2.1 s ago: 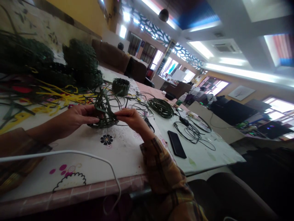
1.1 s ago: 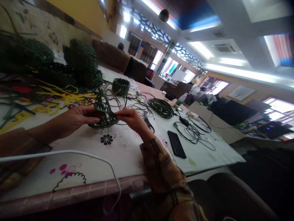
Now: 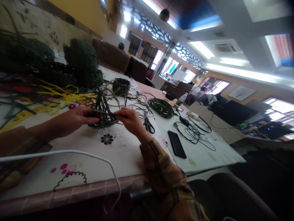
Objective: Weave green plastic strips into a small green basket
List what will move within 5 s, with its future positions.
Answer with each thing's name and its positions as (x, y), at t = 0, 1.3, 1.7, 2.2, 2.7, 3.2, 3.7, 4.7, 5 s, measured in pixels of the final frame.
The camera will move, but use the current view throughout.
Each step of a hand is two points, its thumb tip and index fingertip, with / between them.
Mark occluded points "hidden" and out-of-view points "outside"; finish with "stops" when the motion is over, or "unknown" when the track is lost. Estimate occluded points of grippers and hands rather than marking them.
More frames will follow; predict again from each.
partly woven green basket: (102, 116) (97, 113) (98, 114) (99, 114) (102, 112) (104, 111) (106, 113) stops
left hand: (101, 121)/(104, 117) (98, 111)/(101, 108) (100, 113)/(102, 111) (96, 113)/(97, 111) (101, 116)/(100, 111) (105, 118)/(103, 116) (107, 122)/(106, 121) (106, 119)/(103, 119) (107, 120)/(103, 119)
right hand: (114, 116)/(111, 116) (114, 116)/(117, 122) (111, 117)/(114, 123) (108, 120)/(106, 120) (109, 119)/(108, 118) (108, 117)/(108, 117) (108, 119)/(110, 122) (117, 116)/(115, 113) (117, 117)/(112, 115)

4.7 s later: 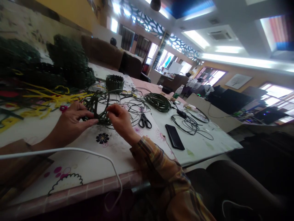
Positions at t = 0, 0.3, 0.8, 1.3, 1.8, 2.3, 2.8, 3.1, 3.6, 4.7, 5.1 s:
right hand: (109, 114)/(107, 111) (109, 115)/(104, 114) (98, 118)/(99, 119) (101, 118)/(103, 117) (98, 117)/(104, 118) (101, 113)/(106, 117) (102, 113)/(105, 116) (102, 113)/(104, 114) (99, 115)/(101, 113) (99, 120)/(96, 121) (104, 117)/(102, 118)

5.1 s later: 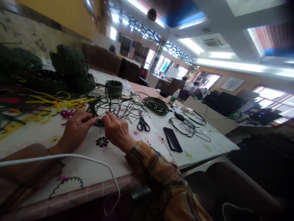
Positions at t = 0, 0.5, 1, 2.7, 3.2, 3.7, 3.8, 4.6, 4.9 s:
partly woven green basket: (98, 115) (100, 115) (101, 115) (100, 114) (102, 116) (105, 117) (104, 116) (106, 117) (106, 118)
left hand: (98, 117)/(95, 121) (101, 121)/(100, 125) (103, 121)/(100, 125) unknown
right hand: (104, 122)/(102, 123) (105, 119)/(102, 105) (104, 121)/(105, 99) (103, 120)/(105, 123) (104, 116)/(106, 117) (108, 115)/(111, 118) (107, 114)/(110, 118) (108, 110)/(107, 118) (108, 109)/(108, 114)

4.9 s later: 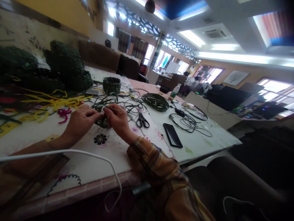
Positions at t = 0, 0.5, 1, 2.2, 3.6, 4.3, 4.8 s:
left hand: (101, 113)/(99, 118) (101, 115)/(99, 118) (95, 110)/(96, 114) (102, 116)/(100, 117) (100, 117)/(97, 120) (101, 114)/(99, 117) (103, 111)/(102, 108)
right hand: (103, 105)/(104, 111) (108, 107)/(106, 115) (107, 112)/(106, 117) (107, 111)/(109, 112) (108, 112)/(103, 106) (99, 118)/(106, 124) (106, 113)/(113, 122)

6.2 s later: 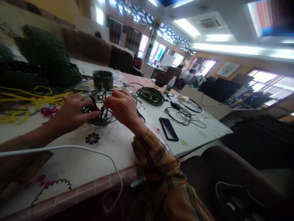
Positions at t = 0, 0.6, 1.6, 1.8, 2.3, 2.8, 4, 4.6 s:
partly woven green basket: (100, 112) (95, 111) (91, 112) (92, 113) (92, 114) (92, 115) (89, 112) (90, 111)
left hand: (101, 113)/(95, 114) (95, 105)/(89, 107) (90, 106)/(87, 108) (91, 107)/(89, 108) (93, 110)/(93, 109) (94, 114)/(93, 116) (88, 105)/(86, 108) (91, 108)/(89, 111)
right hand: (104, 102)/(107, 104) (106, 108)/(108, 112) (98, 111)/(96, 110) (97, 111)/(94, 110) (95, 111)/(93, 113) (95, 111)/(94, 114) (94, 114)/(93, 112) (94, 112)/(90, 107)

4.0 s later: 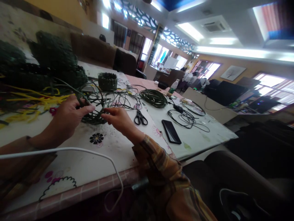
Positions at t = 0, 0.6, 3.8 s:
right hand: (100, 115)/(99, 113) (99, 112)/(96, 107) (104, 111)/(100, 104)

